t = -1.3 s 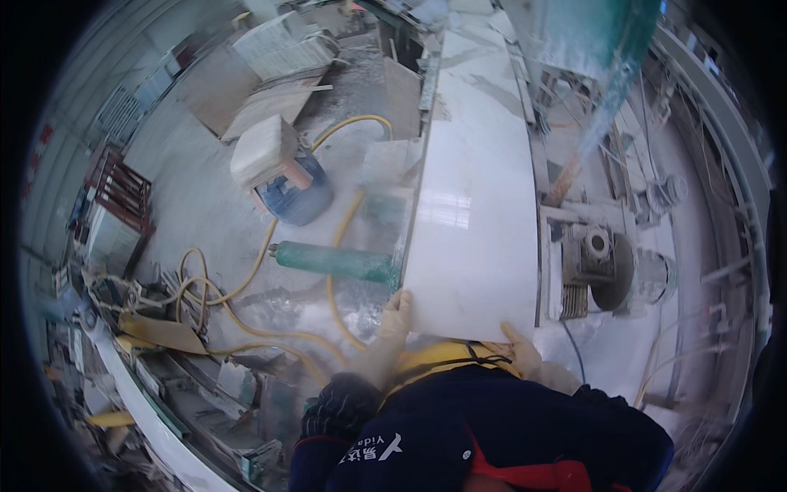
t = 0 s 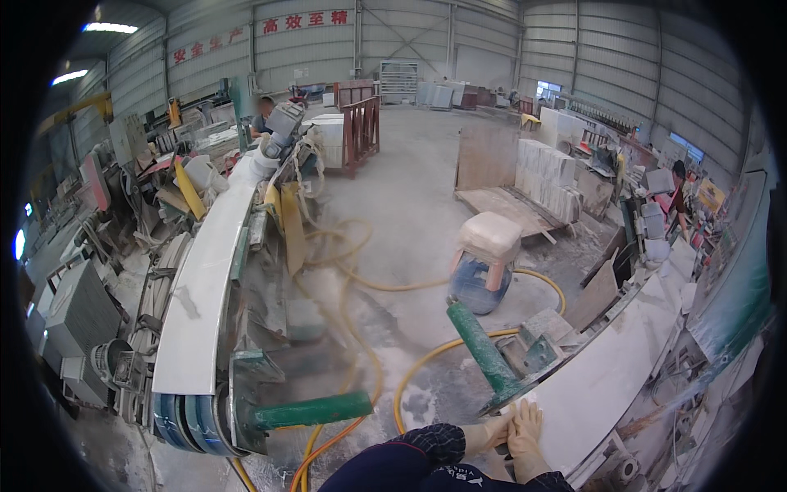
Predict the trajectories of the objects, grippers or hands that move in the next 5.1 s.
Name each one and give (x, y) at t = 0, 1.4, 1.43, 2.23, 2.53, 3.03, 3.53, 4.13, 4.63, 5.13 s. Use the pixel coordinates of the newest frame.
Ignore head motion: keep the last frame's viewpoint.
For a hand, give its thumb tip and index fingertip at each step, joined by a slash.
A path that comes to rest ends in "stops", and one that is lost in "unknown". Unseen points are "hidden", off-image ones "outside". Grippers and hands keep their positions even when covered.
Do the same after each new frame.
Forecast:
left hand: (516, 409)/(520, 422) (226, 368)/(220, 357) (221, 369)/(214, 358) (230, 347)/(225, 334) (223, 397)/(219, 382) (226, 379)/(214, 362) (227, 343)/(213, 331) (176, 405)/(163, 394) (169, 393)/(161, 383) (161, 437)/(152, 433)
right hand: (509, 419)/(512, 404) (456, 458)/(456, 462) (450, 454)/(451, 457) (404, 415)/(403, 410) (349, 385)/(347, 381) (350, 397)/(345, 393) (363, 397)/(357, 394) (361, 394)/(357, 393) (359, 398)/(356, 395) (353, 397)/(349, 395)

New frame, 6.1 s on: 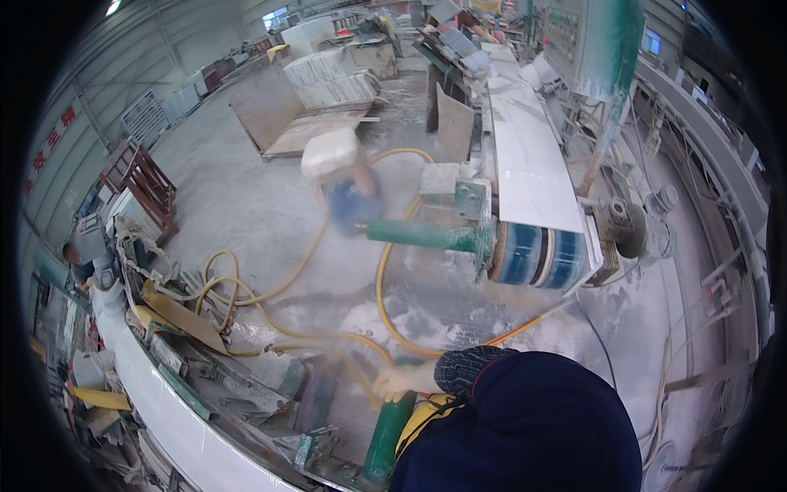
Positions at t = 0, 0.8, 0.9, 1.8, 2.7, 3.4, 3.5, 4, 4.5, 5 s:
plain white marble tile: hidden hidden hidden outside outside (549, 266) (571, 257) (573, 255) (556, 242) (557, 233)
left hand: (314, 482)/outside (317, 469)/(303, 478) (318, 470)/(305, 479) outside outside (445, 305)/(443, 306) (466, 284)/(464, 289) (481, 293)/(480, 303) (480, 281)/(473, 288) (487, 265)/(483, 275)
right hand: (379, 387)/(381, 392) (384, 391)/(376, 393) (385, 392)/(377, 394) outside/(295, 490) outside (550, 324)/(539, 323) (568, 316)/(557, 316) (569, 309)/(557, 310) (561, 296)/(552, 294) (561, 288)/(551, 287)

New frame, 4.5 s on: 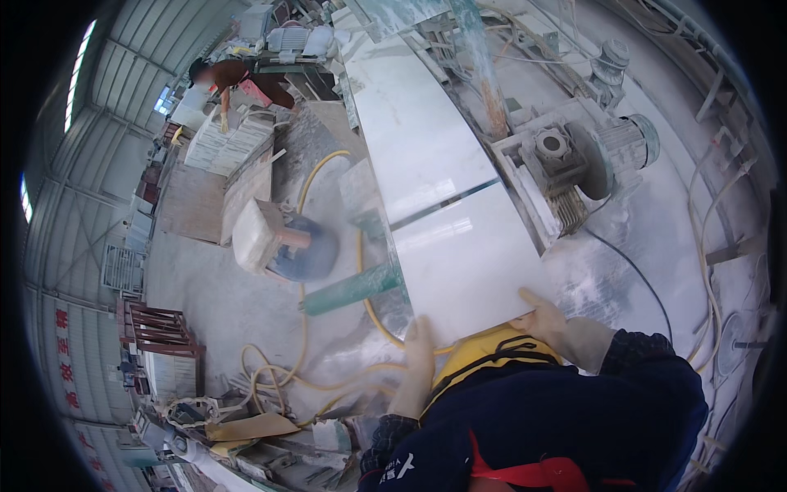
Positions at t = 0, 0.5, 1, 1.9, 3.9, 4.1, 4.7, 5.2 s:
plain white marble tile: (470, 264) (461, 243) (456, 197) (437, 260) (337, 489) stops
left hand: (421, 319)/(425, 319) (417, 306)/(423, 309) (416, 305)/(423, 308) (436, 313)/(446, 302) outside outside stops
right hand: (521, 292)/(513, 288) (516, 284)/(507, 282) (508, 304)/(506, 288) (514, 274)/(501, 268) (436, 287)/(430, 279) (383, 321)/(379, 324) (386, 409)/(384, 407) (385, 405)/(384, 403)

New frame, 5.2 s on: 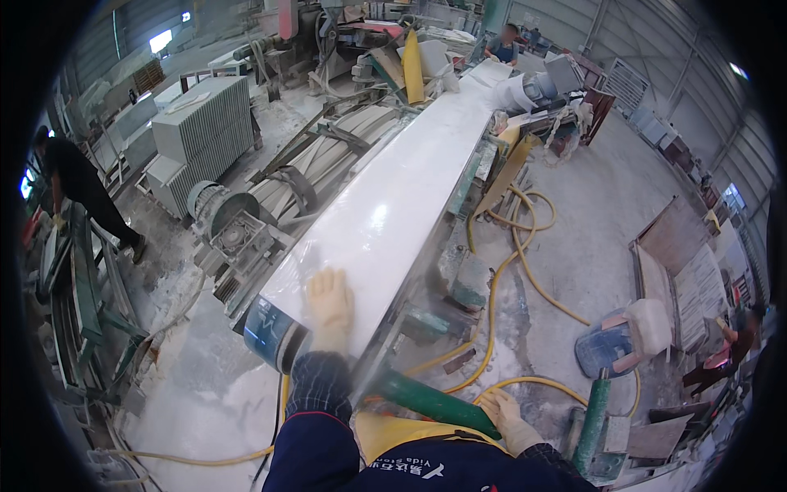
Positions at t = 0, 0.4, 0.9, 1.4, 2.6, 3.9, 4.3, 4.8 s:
left hand: (347, 290)/(340, 271) (343, 292)/(340, 275) (337, 297)/(337, 278) (335, 298)/(333, 281) (327, 306)/(326, 291) (319, 317)/(318, 297) (318, 319)/(315, 299) (315, 326)/(313, 307)

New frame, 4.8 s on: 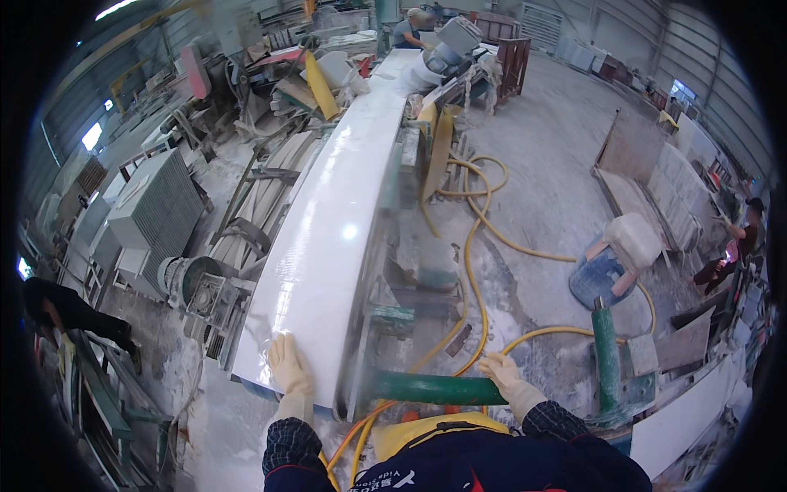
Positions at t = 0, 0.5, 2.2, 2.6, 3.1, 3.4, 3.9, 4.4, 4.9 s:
white marble tile with grey vein: (293, 352) (293, 352) (288, 348) (292, 353) (293, 363) (283, 378) (525, 393) (585, 477) (592, 470)
left hand: (298, 353)/(290, 337) (299, 364)/(292, 351) (300, 377)/(284, 361) (299, 381)/(286, 366) (297, 393)/(300, 389) (292, 390)/(298, 383) (467, 371)/(473, 373) (590, 432)/(579, 431) (571, 442)/(564, 442)
right hand: (488, 361)/(487, 354) (489, 360)/(489, 352) (355, 365)/(348, 357) (344, 352)/(341, 347) (319, 368)/(320, 362) (324, 406)/(328, 394) (510, 453)/(515, 436) outside outside

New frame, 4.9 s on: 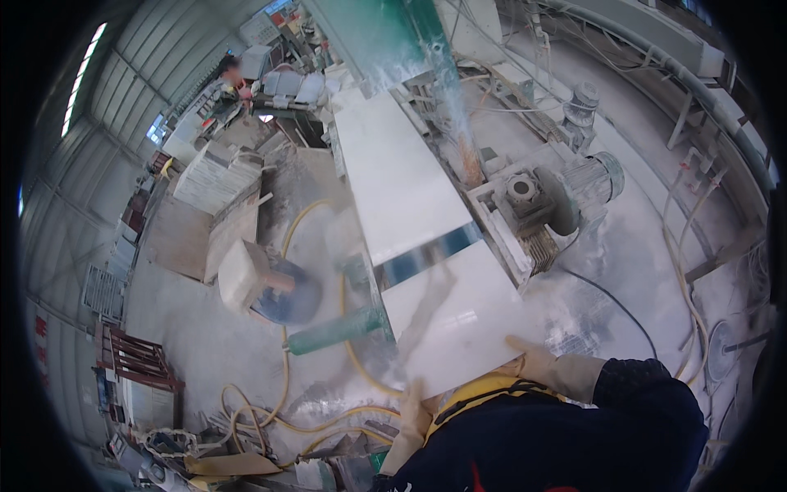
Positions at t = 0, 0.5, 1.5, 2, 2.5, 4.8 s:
white marble tile with grey vein: (453, 317) (438, 301) (437, 283) (434, 283) (432, 278) (401, 268)
left hand: (417, 376)/(423, 371) (403, 349)/(409, 347) (399, 338)/(405, 336) (406, 336)/(411, 331) (423, 352)/(436, 341) outside
right hand: (511, 337)/(497, 340) (499, 318)/(485, 325) (489, 310)/(475, 320) (491, 297)/(481, 307) (476, 321)/(464, 325) (367, 376)/(367, 377)

